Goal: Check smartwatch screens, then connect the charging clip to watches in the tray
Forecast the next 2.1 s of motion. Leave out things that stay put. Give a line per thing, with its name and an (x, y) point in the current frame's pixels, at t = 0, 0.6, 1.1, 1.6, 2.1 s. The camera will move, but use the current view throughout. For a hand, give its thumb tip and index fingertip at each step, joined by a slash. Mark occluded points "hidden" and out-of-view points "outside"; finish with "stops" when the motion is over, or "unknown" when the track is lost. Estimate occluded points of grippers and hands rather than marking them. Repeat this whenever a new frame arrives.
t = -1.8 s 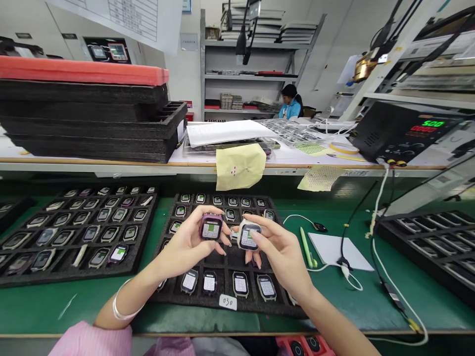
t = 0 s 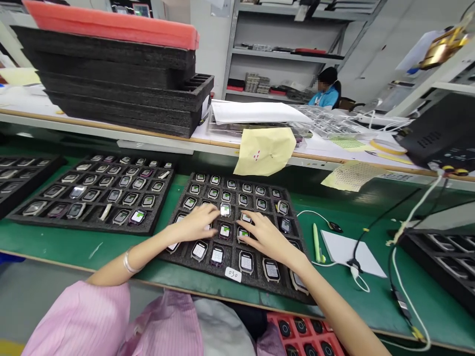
silver smartwatch: hidden (183, 218) (208, 192) (235, 191) (243, 200)
silver smartwatch: hidden (204, 224) (235, 202) (263, 197) (273, 205)
left hand: (213, 231)/(220, 216) (183, 226)/(184, 215) (209, 203)/(210, 187) (245, 200)/(244, 184) (248, 207)/(251, 191)
right hand: (241, 235)/(236, 223) (204, 233)/(206, 223) (236, 216)/(231, 193) (258, 207)/(260, 184) (275, 199)/(269, 191)

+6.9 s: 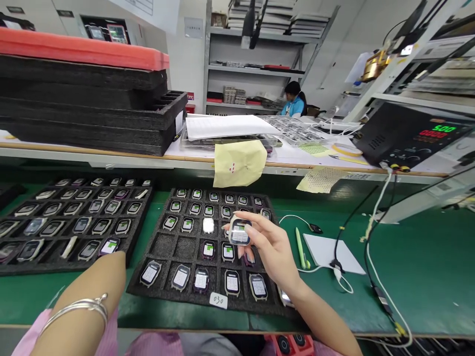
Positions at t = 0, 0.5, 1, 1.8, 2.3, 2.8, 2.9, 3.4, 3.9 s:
silver smartwatch: hidden hidden (165, 226) (200, 220) (198, 218) (196, 220) (198, 219) (185, 227) (162, 242)
silver smartwatch: (239, 232) (238, 235) (238, 225) (237, 222) (234, 225) (232, 229) (231, 226) (217, 237) (179, 247)
right hand: (246, 225)/(235, 212) (242, 228)/(233, 216) (246, 222)/(237, 207) (247, 221)/(239, 205) (242, 228)/(235, 206) (240, 231)/(232, 211) (235, 237)/(231, 209) (219, 248)/(218, 215) (181, 253)/(180, 234)

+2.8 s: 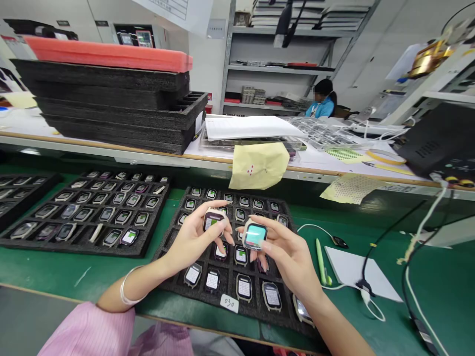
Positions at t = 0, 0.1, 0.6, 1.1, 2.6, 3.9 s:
silver smartwatch: (214, 222) (216, 221) (203, 227) (177, 239) (173, 207) (173, 207)
silver smartwatch: (255, 235) (255, 233) (235, 245) (189, 247) (206, 233) (206, 233)
silver smartwatch: (164, 267) (164, 267) (164, 267) (164, 267) (173, 235) (210, 212)
silver smartwatch: (193, 275) (193, 275) (193, 275) (193, 275) (199, 246) (245, 216)
left hand: (226, 222)/(229, 202) (229, 232)/(228, 198) (217, 246)/(211, 201) (182, 246)/(185, 232) (172, 245)/(181, 227) (216, 207)/(223, 192)
right hand: (259, 237)/(251, 216) (254, 243)/(250, 214) (236, 252)/(235, 218) (194, 252)/(194, 233) (205, 242)/(199, 238) (251, 208)/(243, 201)

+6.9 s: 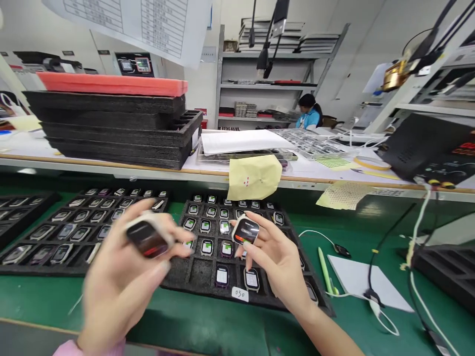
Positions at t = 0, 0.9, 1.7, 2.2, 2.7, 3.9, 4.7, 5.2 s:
silver smartwatch: (147, 237) (206, 231) (205, 228) (202, 228) (202, 227) (189, 240) (173, 267) (173, 267)
silver smartwatch: (246, 231) (249, 235) (244, 234) (240, 237) (239, 241) (202, 256) hidden hidden
purple smartwatch: (222, 276) (222, 276) (222, 276) (222, 276) (222, 276) (222, 276) (222, 276) (225, 291)
silver smartwatch: (252, 279) (252, 279) (252, 279) (252, 279) (252, 279) (252, 279) (252, 279) (264, 303)
left hand: (182, 242)/(170, 202) (216, 239)/(213, 207) (214, 237)/(209, 203) (209, 231)/(210, 208) (211, 238)/(209, 206) (194, 250)/(193, 220) (217, 283)/(219, 268) (210, 288)/(218, 278)
right hand: (246, 240)/(246, 211) (251, 230)/(246, 218) (246, 243)/(245, 214) (243, 243)/(239, 218) (242, 238)/(236, 222) (203, 265)/(198, 245) (253, 289)/(249, 272) (239, 307)/(244, 292)

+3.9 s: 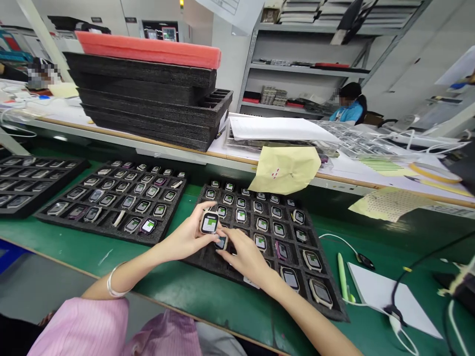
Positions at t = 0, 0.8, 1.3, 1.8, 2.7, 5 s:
silver smartwatch: (210, 223) (188, 245) stops
silver smartwatch: (220, 240) hidden hidden hidden (209, 255) (209, 255)
purple smartwatch: (239, 262) (239, 262) (241, 277) (295, 238) (289, 215) hidden
silver smartwatch: (270, 271) (270, 271) (285, 298) (343, 267) (347, 228) hidden
left hand: (219, 234)/(218, 205) (232, 268)/(234, 255) (223, 270)/(231, 263) (260, 225)/(258, 210) (267, 230)/(266, 207) unknown
right hand: (221, 249)/(218, 230) (266, 280)/(264, 264) (250, 294)/(257, 281) (275, 260)/(274, 225) (296, 223)/(288, 217) unknown

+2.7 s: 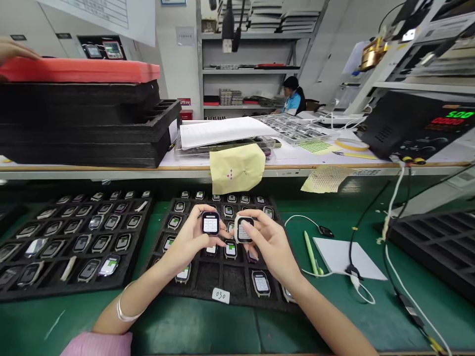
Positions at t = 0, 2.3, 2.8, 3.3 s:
silver smartwatch: (244, 229) hidden hidden (237, 242)

